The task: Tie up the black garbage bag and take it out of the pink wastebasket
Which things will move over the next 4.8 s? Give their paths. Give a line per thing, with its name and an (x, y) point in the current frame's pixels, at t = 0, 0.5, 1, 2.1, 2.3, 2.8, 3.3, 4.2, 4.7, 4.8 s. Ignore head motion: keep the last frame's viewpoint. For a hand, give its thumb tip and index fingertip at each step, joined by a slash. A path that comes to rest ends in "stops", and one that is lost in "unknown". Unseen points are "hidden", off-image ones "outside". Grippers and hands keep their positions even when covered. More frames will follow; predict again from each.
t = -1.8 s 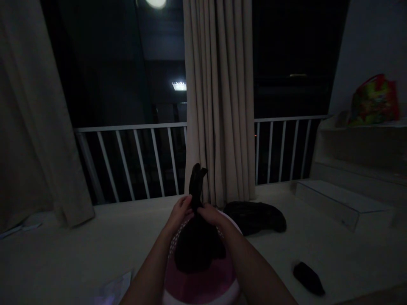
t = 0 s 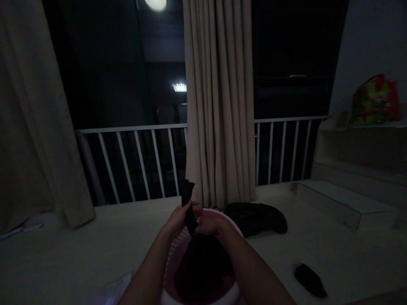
black garbage bag with gathered top: (201, 261) (204, 266) (205, 268) (202, 270) (199, 260) (199, 239) (197, 243) (198, 247) stops
left hand: (192, 200)/(198, 204) (191, 200)/(197, 201) (189, 199)/(195, 199) (184, 195)/(191, 194) (173, 191)/(186, 192) (202, 207)/(206, 209) (199, 212)/(202, 205) (204, 210)/(206, 213) (200, 205)/(207, 212) (200, 205)/(207, 211)

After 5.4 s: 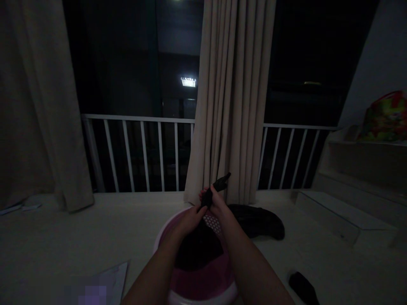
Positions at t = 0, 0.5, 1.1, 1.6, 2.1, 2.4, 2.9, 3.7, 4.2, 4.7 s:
black garbage bag with gathered top: (199, 243) (200, 242) (199, 247) (200, 249) (200, 252) (199, 252) (199, 254) (200, 251) (200, 254) (199, 256)
left hand: (208, 208)/(209, 210) (209, 211)/(210, 216) (209, 214)/(212, 212) (210, 214)/(214, 213) (211, 217)/(216, 215) (211, 219)/(216, 215) (210, 220)/(216, 215) (212, 221)/(216, 215) (208, 212)/(211, 211) (200, 206)/(204, 208)
right hand: (211, 185)/(206, 188) (215, 184)/(211, 186) (214, 185)/(211, 188) (217, 185)/(211, 186) (219, 184)/(214, 185) (222, 185)/(216, 185) (226, 187)/(220, 186) (220, 182)/(216, 183) (213, 182)/(210, 182) (214, 180)/(209, 182)

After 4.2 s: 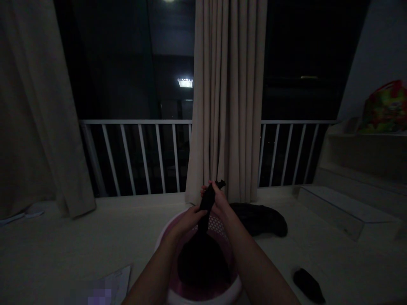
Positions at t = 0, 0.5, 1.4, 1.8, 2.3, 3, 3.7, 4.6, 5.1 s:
black garbage bag with gathered top: (202, 255) (200, 257) (198, 263) (197, 263) (196, 262) (201, 256) (201, 244) (201, 251) (202, 252)
left hand: (208, 212)/(211, 211) (200, 207)/(204, 209) (210, 209)/(210, 215) (208, 205)/(209, 217) (212, 208)/(212, 217) (215, 223)/(217, 216) (199, 202)/(200, 196) (206, 220)/(209, 218) (211, 222)/(213, 216)
right hand: (212, 181)/(209, 182) (213, 180)/(208, 182) (217, 183)/(214, 186) (220, 183)/(219, 189) (223, 184)/(224, 194) (229, 184)/(226, 193) (196, 195)/(193, 197) (203, 185)/(204, 197) (205, 185)/(208, 197)

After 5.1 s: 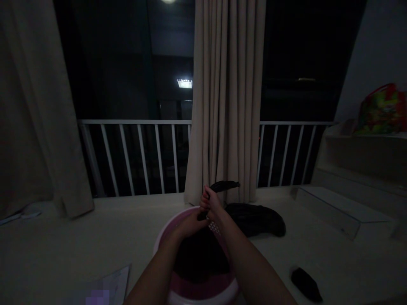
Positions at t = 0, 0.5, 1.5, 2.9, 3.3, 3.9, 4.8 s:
black garbage bag with gathered top: (201, 252) (200, 239) (200, 243) (200, 234) (201, 233) (203, 232) (207, 234)
pink plastic wastebasket: (198, 262) (198, 262) (198, 262) (198, 262) (201, 261) (203, 269) (207, 303)
left hand: (210, 221)/(212, 215) (207, 212)/(206, 210) (209, 213)/(209, 212) (200, 206)/(197, 208) (184, 212)/(186, 207) (187, 215)/(185, 212) (191, 211)/(182, 218)
right hand: (204, 185)/(207, 197) (207, 183)/(205, 186) (202, 187)/(203, 184) (194, 199)/(195, 201) unknown

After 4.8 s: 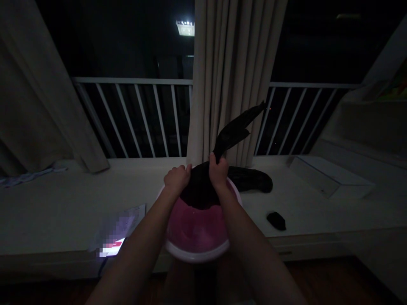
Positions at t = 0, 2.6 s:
black garbage bag with gathered top: (203, 182) (206, 197)
right hand: (212, 153)/(209, 156) (200, 165)/(204, 172)

